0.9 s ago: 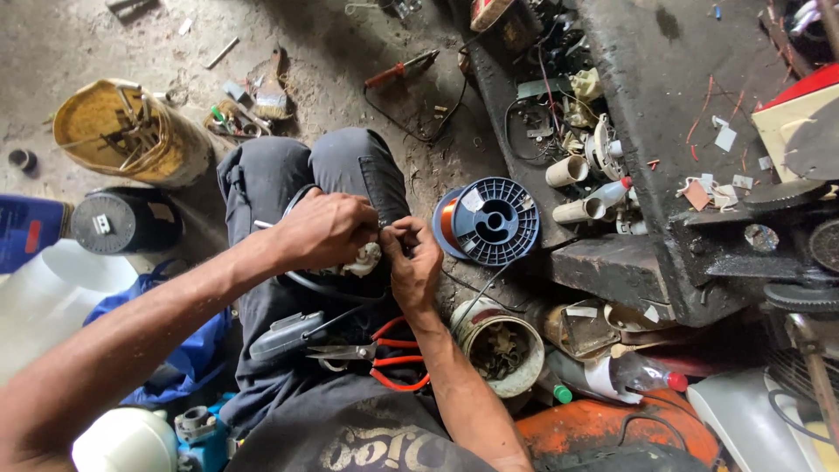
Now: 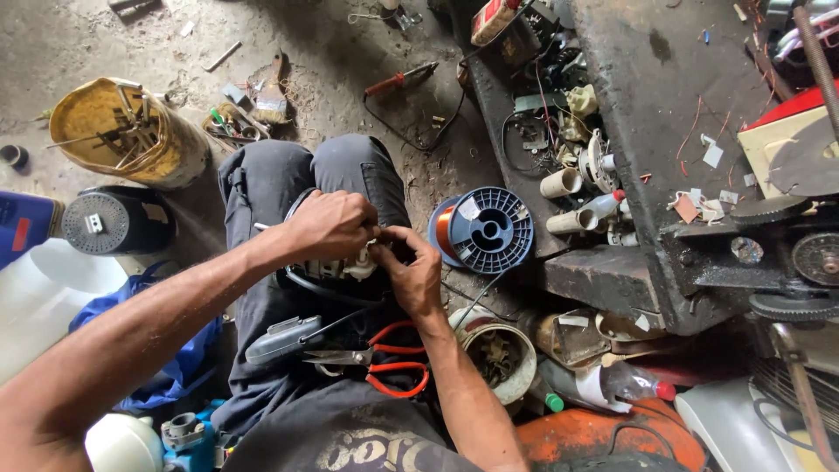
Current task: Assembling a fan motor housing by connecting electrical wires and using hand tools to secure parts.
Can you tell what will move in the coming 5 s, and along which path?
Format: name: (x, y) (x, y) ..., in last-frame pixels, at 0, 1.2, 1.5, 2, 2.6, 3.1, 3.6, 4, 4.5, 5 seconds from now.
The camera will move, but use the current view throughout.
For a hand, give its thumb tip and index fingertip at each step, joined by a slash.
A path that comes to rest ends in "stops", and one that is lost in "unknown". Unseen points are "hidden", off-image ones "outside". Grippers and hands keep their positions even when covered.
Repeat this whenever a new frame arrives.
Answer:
red-handled scissors: (368, 358) (368, 358) (371, 364) (427, 365) (386, 368) (368, 402) (409, 403) (402, 398) (400, 382) (358, 358)
black electrical tape roll: (328, 368) (328, 368) (331, 374) (346, 392) (343, 383) (341, 401) (342, 415) (348, 414) hidden hidden
short strip of black tape: hidden hidden hidden hidden hidden hidden hidden (339, 394) (289, 353) (339, 340)
left hand: (362, 234)/(356, 245) (312, 394)/(296, 411) (321, 388)/(329, 396) (331, 421)/(343, 412) (337, 400)/(337, 379) (322, 381)/(324, 376) (331, 387)/(333, 385) (336, 382)/(351, 355) (278, 331)/(287, 335) (330, 338)/(338, 340)
right hand: (366, 248)/(374, 235) (387, 302)/(383, 286) (384, 382)/(379, 353) (417, 388)/(422, 370) (351, 403)/(355, 382) (378, 430)/(367, 411) (405, 454)/(416, 388) (392, 442)/(420, 389) (422, 387)/(418, 370) (337, 364)/(339, 329)

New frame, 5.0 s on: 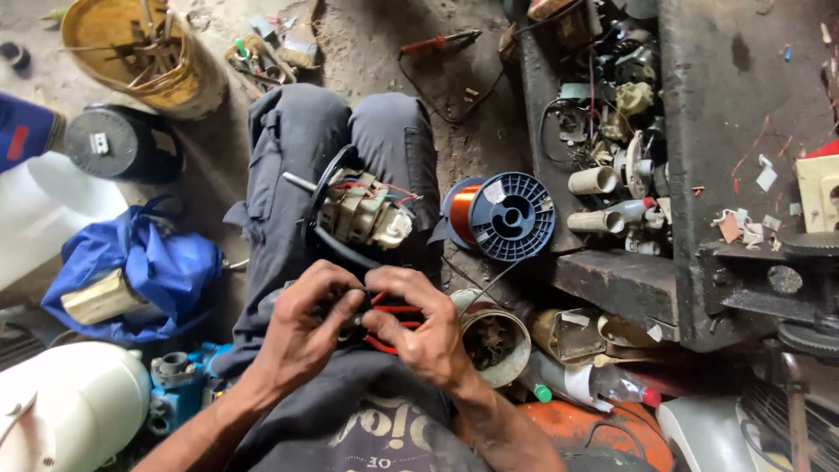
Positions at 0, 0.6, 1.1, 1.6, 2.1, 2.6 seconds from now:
short strip of black tape: (366, 295) (416, 197) (405, 190) (446, 185) (445, 195) (396, 193)
left hand: (358, 292)/(364, 294) (409, 194)/(395, 199) (394, 192)/(393, 193) (400, 189)/(393, 184) (387, 179)/(379, 184) (382, 177)/(395, 178)
right hand: (361, 319)/(366, 284) (427, 201)/(422, 190) (409, 195)/(407, 204) (445, 188)/(432, 197) (444, 198)/(432, 207) (403, 201)/(403, 209)

